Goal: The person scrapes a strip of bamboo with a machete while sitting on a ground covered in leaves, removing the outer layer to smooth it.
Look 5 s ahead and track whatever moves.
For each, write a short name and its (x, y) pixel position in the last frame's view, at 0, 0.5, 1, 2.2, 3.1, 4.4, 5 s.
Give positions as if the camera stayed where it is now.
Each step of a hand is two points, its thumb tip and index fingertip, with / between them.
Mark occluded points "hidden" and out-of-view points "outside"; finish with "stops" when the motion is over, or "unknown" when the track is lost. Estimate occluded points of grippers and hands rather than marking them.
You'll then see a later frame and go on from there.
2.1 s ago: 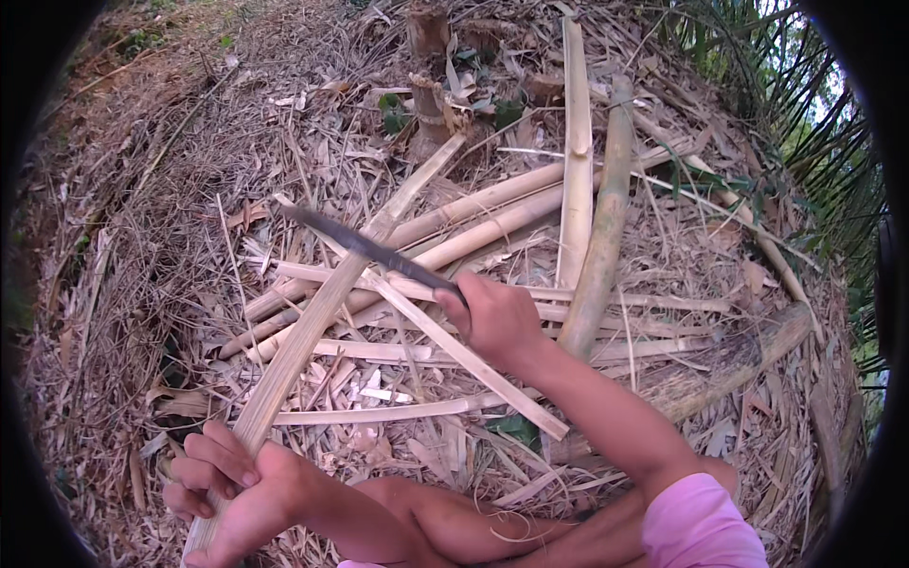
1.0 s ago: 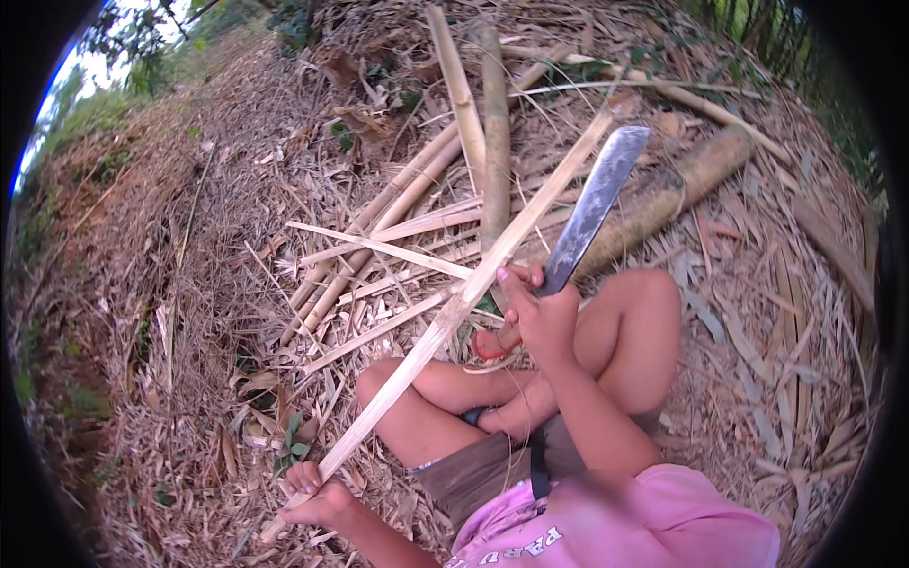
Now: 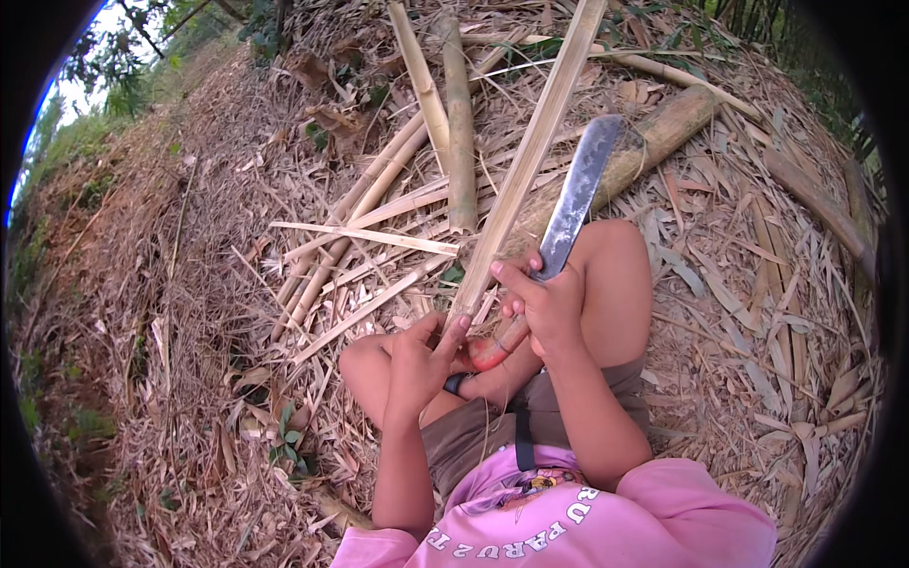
machete with reddish handle: (557, 244) (457, 292) (439, 352) (444, 332) (462, 201) (493, 194) (507, 209)
long flat bamboo strip: (480, 270) (450, 292) (442, 304) (428, 365) (434, 385) (375, 348) (385, 376)
left hand: (464, 319)/(457, 334) (440, 328)/(455, 332) (444, 365)/(463, 378) (434, 407)/(447, 413) (437, 451)/(452, 459) (382, 369)/(389, 366) (385, 387)/(395, 379)
right hand: (499, 264)/(532, 267) (487, 321)/(518, 318) (446, 372)/(492, 335) (454, 344)/(487, 295) (479, 233)/(513, 205) (517, 197)/(549, 205) (505, 213)/(541, 210)

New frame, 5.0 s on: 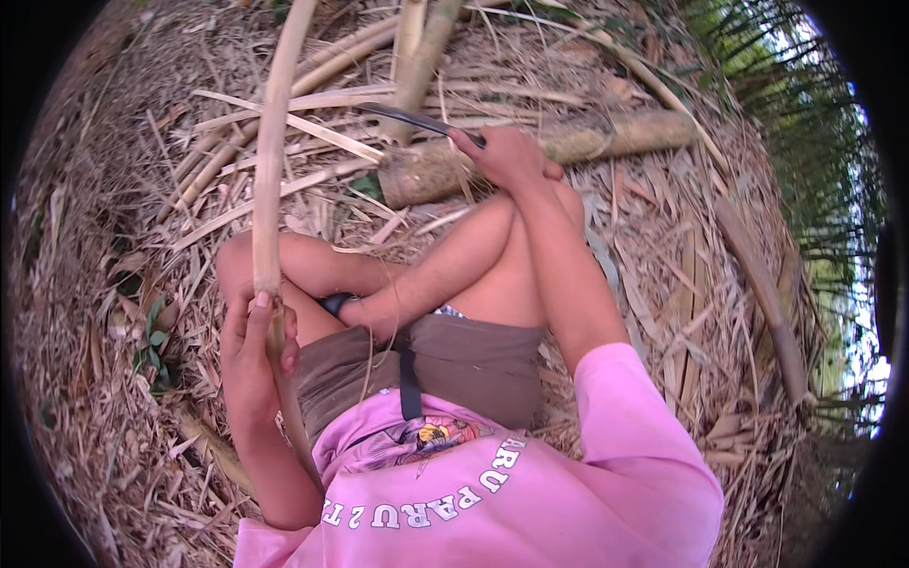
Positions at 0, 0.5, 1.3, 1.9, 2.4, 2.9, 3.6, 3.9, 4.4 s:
machete with reddish handle: (454, 132) (455, 139) (498, 91) (324, 321) (324, 327) (308, 344) (307, 318) (312, 318) (344, 229)
long flat bamboo strip: (267, 277) (287, 285) (279, 290) (319, 272) (316, 286) (294, 295) (298, 277) (303, 281) (313, 319)
left hand: (264, 292)/(278, 283) (282, 303)/(299, 297) (281, 310)/(299, 313) (312, 309)/(326, 312) (327, 347)/(333, 319) (279, 317)/(302, 323) (289, 321)/(309, 326) (297, 329)/(318, 323) (305, 358)/(321, 368)
right hand: (453, 133)/(488, 147) (449, 139)/(485, 156) (504, 113)/(522, 130) (331, 346)/(378, 296) (330, 348)/(381, 295) (316, 366)/(367, 304) (312, 337)/(375, 286) (318, 337)/(380, 286) (365, 240)/(419, 222)

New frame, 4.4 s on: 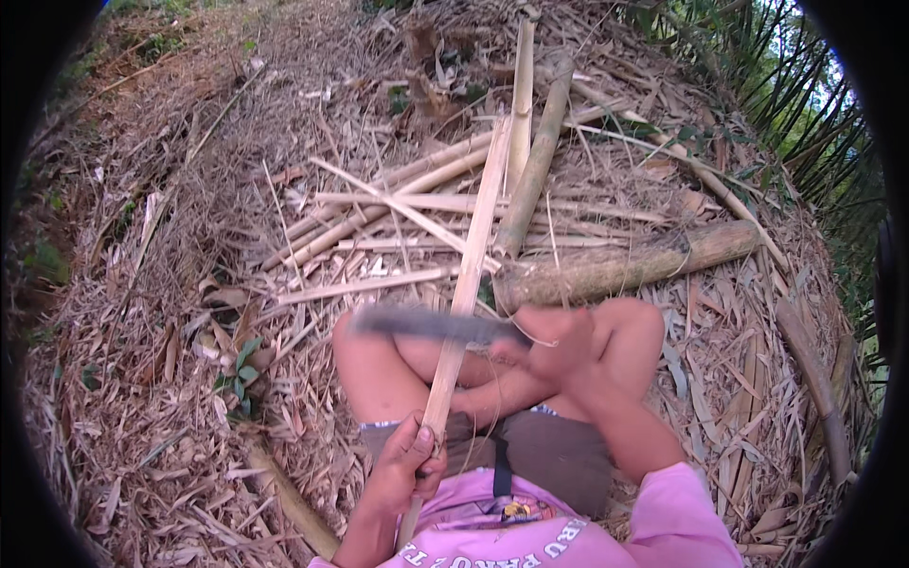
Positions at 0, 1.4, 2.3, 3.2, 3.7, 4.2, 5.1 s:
machete with reddish handle: (476, 329) (568, 181) (415, 384) (501, 260) (531, 234) (506, 269) (497, 318)
long flat bamboo strip: (440, 398) (412, 414) (418, 361) (447, 390) (456, 398) (451, 400) (444, 415)
left hand: (429, 428)/(437, 438) (403, 454)/(413, 459) (411, 383)/(428, 360) (441, 415)/(445, 396) (446, 431)/(445, 398) (445, 448)/(436, 414) (433, 461)/(426, 428)
right hand: (495, 342)/(535, 332) (577, 206)/(583, 227) (437, 408)/(474, 368) (502, 313)/(539, 312) (528, 277)/(551, 284) (529, 276)/(561, 277) (502, 335)/(544, 313)

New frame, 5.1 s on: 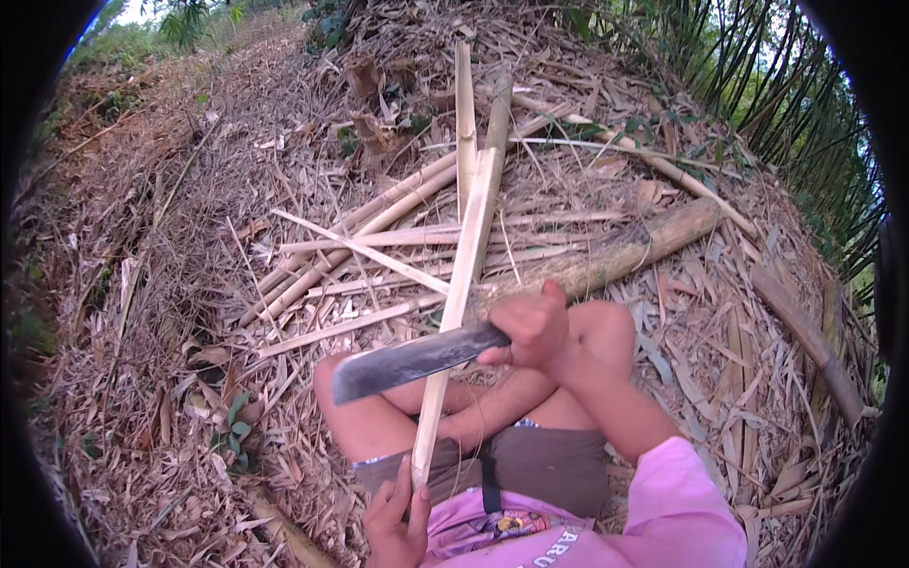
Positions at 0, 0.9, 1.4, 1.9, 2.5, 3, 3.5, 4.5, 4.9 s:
machete with reddish handle: (457, 345) (523, 221) (503, 270) (491, 323) (426, 401) (419, 407) (425, 398) (421, 340) (405, 385)
long flat bamboo strip: (425, 443) (406, 411) (400, 359) (396, 366) (420, 374) (413, 374) (408, 368) (388, 316) (400, 329)
left hand: (421, 488)/(409, 458) (401, 455)/(412, 442) (386, 398)/(416, 390) (384, 389)/(409, 382) (410, 409)/(426, 405) (417, 419)/(431, 428) (414, 412)/(427, 429) (388, 373)/(415, 380) (395, 397)/(419, 415)
right hand: (464, 361)/(503, 333) (540, 236)/(551, 253) (515, 281)/(539, 284) (512, 351)/(493, 367) (442, 425)/(477, 399) (427, 424)/(481, 398) (428, 416)/(483, 388) (418, 365)/(479, 328) (409, 403)/(461, 365)

